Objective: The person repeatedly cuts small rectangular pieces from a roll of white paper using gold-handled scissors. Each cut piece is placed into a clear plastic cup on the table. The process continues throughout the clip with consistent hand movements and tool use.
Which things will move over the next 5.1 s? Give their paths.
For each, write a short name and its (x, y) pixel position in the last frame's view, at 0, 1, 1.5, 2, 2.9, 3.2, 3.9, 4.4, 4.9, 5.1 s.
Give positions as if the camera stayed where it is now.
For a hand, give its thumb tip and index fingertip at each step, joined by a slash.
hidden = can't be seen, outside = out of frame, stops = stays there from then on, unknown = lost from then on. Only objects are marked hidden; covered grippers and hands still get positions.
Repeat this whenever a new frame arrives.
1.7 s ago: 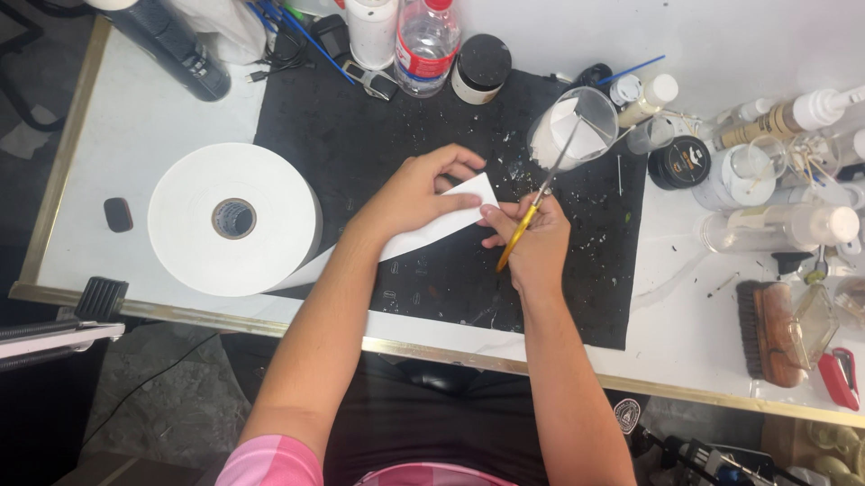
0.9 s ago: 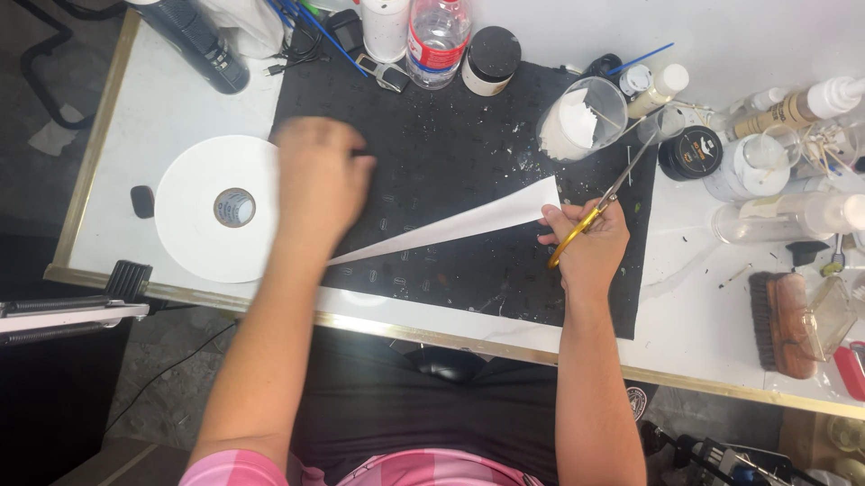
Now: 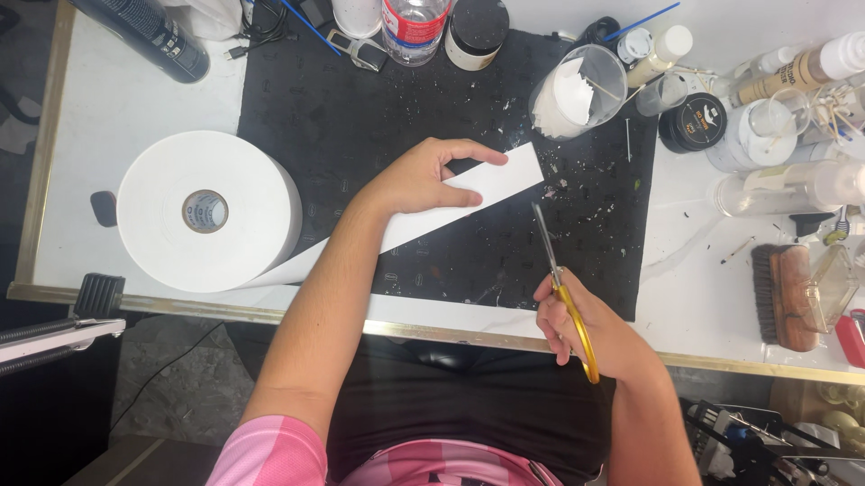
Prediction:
gold-handled scissors: (558, 283) (523, 253) (509, 224) (509, 222) (535, 232) (544, 236) stops
small white paper piece: hidden hidden hidden hidden (510, 150) (509, 158) (512, 176) (595, 90) (583, 96) (577, 90)
right hand: (546, 294)/(536, 297) (508, 260)/(509, 269) (493, 229)/(499, 243) (490, 233)/(503, 244) (515, 269)/(535, 230) (567, 247)/(575, 226) (516, 187)/(539, 138) (603, 93)/(631, 74) (603, 95)/(615, 80) (597, 91)/(603, 82)

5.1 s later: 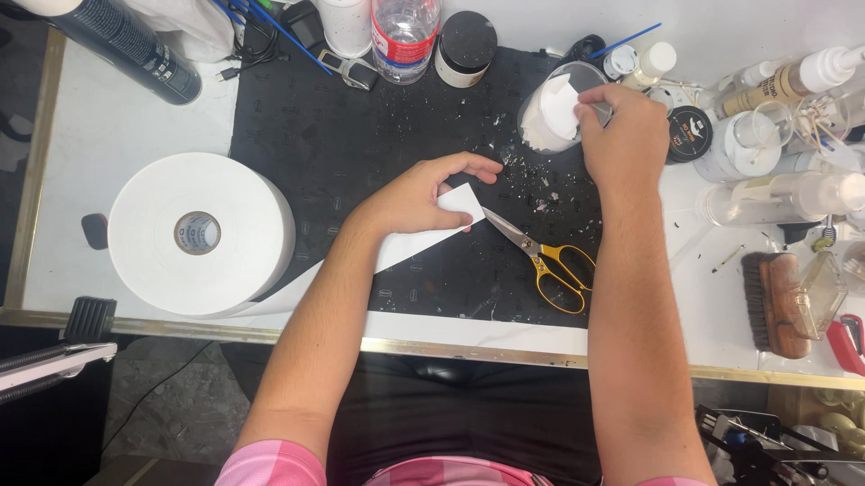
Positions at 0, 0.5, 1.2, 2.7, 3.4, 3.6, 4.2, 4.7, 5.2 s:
white paper roll: (197, 232) (197, 232) (179, 225) (160, 206) (126, 187) (147, 192) stops
gold-handled scissors: (535, 250) (535, 250) (535, 250) (535, 250) (535, 250) (535, 250) (535, 250) (587, 233) (590, 281)
left hand: (465, 223)/(499, 166) (466, 222)/(497, 150) (197, 220)/(228, 168) (158, 205)/(33, 137) (126, 184)/outside (285, 192)/(221, 191) (518, 232)/(517, 205) (492, 230)/(507, 199) (490, 232)/(512, 183)
right hand: (582, 107)/(586, 99) (493, 196)/(497, 189) (471, 185)/(477, 186) (565, 154)/(569, 161) (567, 155)/(571, 159) (566, 162)/(569, 166) (548, 184)/(558, 181) (595, 268)/(598, 235) (577, 330)/(568, 279)

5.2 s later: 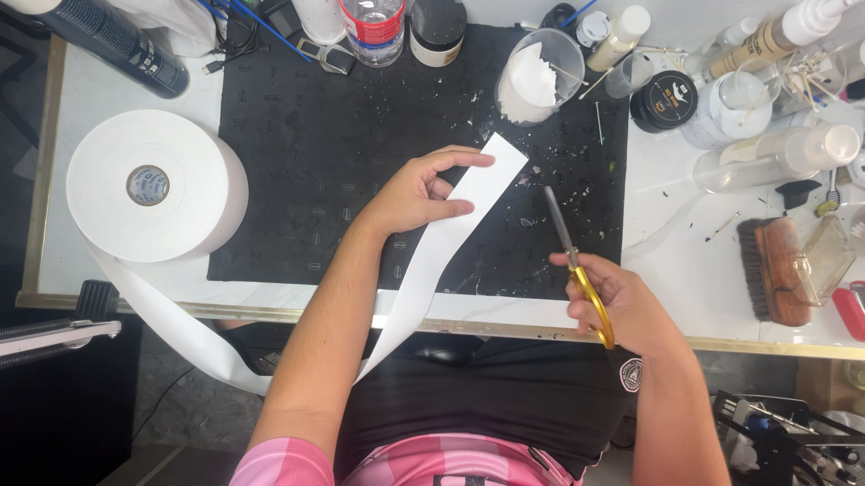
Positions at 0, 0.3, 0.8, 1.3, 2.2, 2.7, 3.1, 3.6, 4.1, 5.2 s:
gold-handled scissors: (573, 259) (543, 256) (521, 235) (522, 233) (535, 201) (539, 207) (541, 206) (552, 186) (581, 183) (531, 253)
small white paper piece: hidden hidden hidden (493, 173) (495, 162) (542, 57) (540, 56) hidden hidden hidden
left hand: (470, 213)/(490, 163) (466, 221)/(489, 169) (463, 224)/(488, 170) (462, 224)/(487, 169) (463, 222)/(489, 158) (546, 88)/(539, 60) (552, 70)/(527, 78) (506, 266)/(469, 215) (487, 232)/(504, 201) (476, 239)/(510, 185)
right hand: (564, 310)/(556, 261) (541, 294)/(532, 267) (513, 265)/(511, 250) (505, 253)/(518, 256) (489, 217)/(512, 205) (493, 217)/(520, 204) (494, 216)/(520, 202) (500, 202)/(528, 191) (528, 199)/(554, 188) (518, 276)/(527, 263)

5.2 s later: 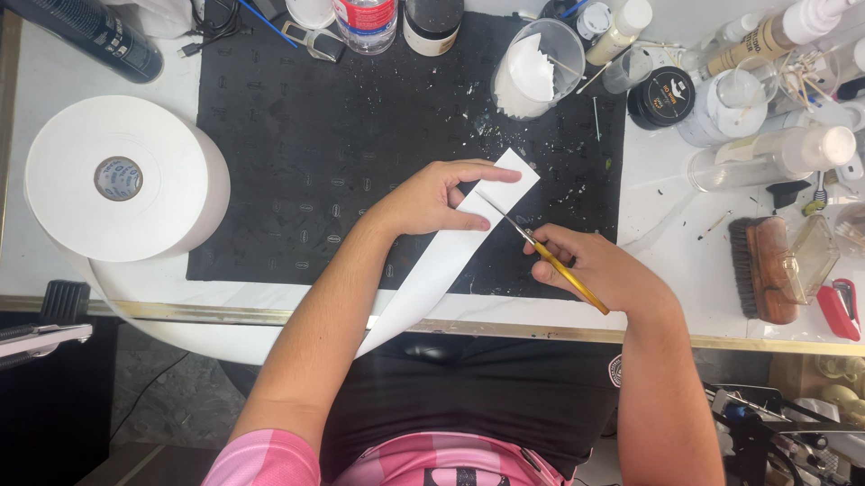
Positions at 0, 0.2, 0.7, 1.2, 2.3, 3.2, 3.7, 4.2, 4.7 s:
gold-handled scissors: (534, 243) (529, 239) (534, 243) (542, 193) (577, 184) (596, 176) (571, 261) (536, 235) (539, 234)
small white paper piece: hidden (507, 180) (507, 174) (513, 170) (542, 56) hidden hidden hidden hidden
left hand: (482, 232)/(518, 176) (482, 233)/(517, 177) (482, 232)/(515, 170) (491, 226)/(520, 161) (520, 190)/(496, 162) (494, 224)/(509, 210) (487, 222)/(524, 178) stops
right hand: (525, 270)/(532, 256) (521, 267)/(529, 254) (526, 278)/(541, 263) (498, 209)/(520, 197) (523, 188)/(552, 177) (549, 183)/(573, 174) (569, 294)/(563, 274) (523, 257)/(531, 251) (522, 259)/(538, 259)

